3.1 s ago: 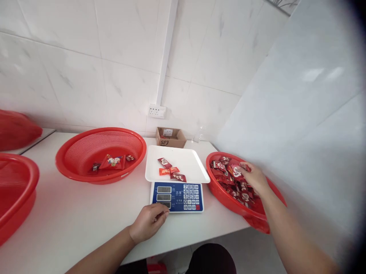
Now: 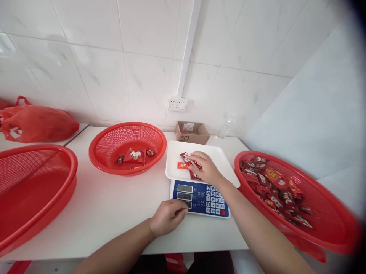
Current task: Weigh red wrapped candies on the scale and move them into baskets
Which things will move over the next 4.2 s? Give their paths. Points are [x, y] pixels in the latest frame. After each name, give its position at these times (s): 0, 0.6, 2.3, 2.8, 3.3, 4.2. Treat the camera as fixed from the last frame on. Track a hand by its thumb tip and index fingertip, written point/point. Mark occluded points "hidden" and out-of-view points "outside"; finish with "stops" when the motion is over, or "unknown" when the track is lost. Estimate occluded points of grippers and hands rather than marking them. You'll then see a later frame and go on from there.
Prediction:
small red plastic basket: [128, 148] [128, 148] [123, 139] [134, 147] stops
dark red candy with white print: [186, 158] [186, 158] [186, 158] [186, 158] [190, 163] [140, 160]
orange-red wrapped candy: [182, 165] [182, 165] [182, 165] [182, 165] [189, 169] [134, 156]
left hand: [185, 210]/[189, 213] [172, 190]/[175, 183] [91, 155]/[106, 148] [158, 166]/[158, 150] [201, 175]/[197, 162] [188, 167]/[187, 151]
right hand: [191, 166]/[188, 159] [248, 209]/[241, 209] unknown

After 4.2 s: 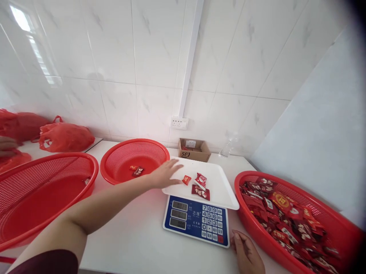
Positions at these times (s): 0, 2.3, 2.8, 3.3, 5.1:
left hand: [182, 182]/[183, 166] [164, 203]/[168, 202] [163, 200]/[168, 201] stops

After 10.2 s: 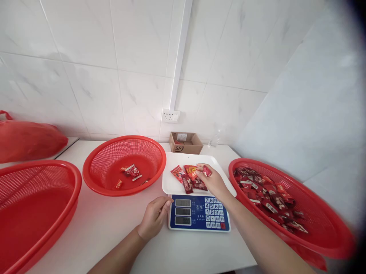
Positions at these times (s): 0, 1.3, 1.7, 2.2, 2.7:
small orange candy with pale lettering: hidden [198, 179] [196, 177] [187, 191] [197, 243]
shiny red wrapped candy: [206, 171] [251, 229] stops
left hand: [169, 202]/[174, 204] [188, 193]/[190, 186] [197, 181]/[196, 178] [191, 192]/[185, 190] [202, 255]/[198, 242]
right hand: [197, 170]/[197, 166] [240, 217]/[239, 215] stops

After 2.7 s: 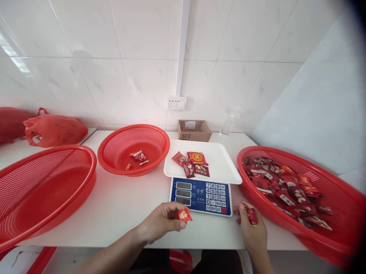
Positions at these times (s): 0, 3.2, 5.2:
small red plastic basket: [134, 149] [134, 149] [134, 141]
shiny red wrapped candy: [252, 216] [259, 222] hidden
bright orange wrapped candy: [237, 210] [243, 219] hidden
left hand: [189, 226]/[188, 216] [142, 166]/[151, 158] [129, 157]/[134, 155]
right hand: [241, 204]/[242, 202] [249, 209]/[243, 213] unknown

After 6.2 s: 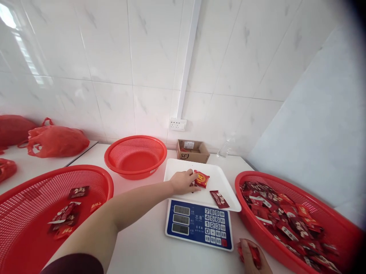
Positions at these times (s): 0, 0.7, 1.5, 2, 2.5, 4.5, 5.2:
red packet with black and white lettering: [148, 177] [114, 171] stops
maroon candy packet: [219, 199] [219, 199] [204, 190] [171, 181] [142, 174] stops
red packet with gold emblem: [201, 179] [201, 179] [199, 176] [160, 175] [123, 174] stops
narrow maroon candy: [162, 181] [134, 168] stops
shiny red wrapped candy: hidden [255, 256] [254, 256] [254, 253] [255, 251] [197, 186] [197, 186]
bright orange wrapped candy: hidden [241, 251] [240, 252] hidden hidden [189, 190] [189, 190]
left hand: [202, 190]/[198, 178] [177, 166]/[175, 158] [208, 192]/[205, 181] [159, 156]/[158, 149] [142, 181]/[141, 175] [157, 200]/[161, 197] [155, 198]/[159, 196]

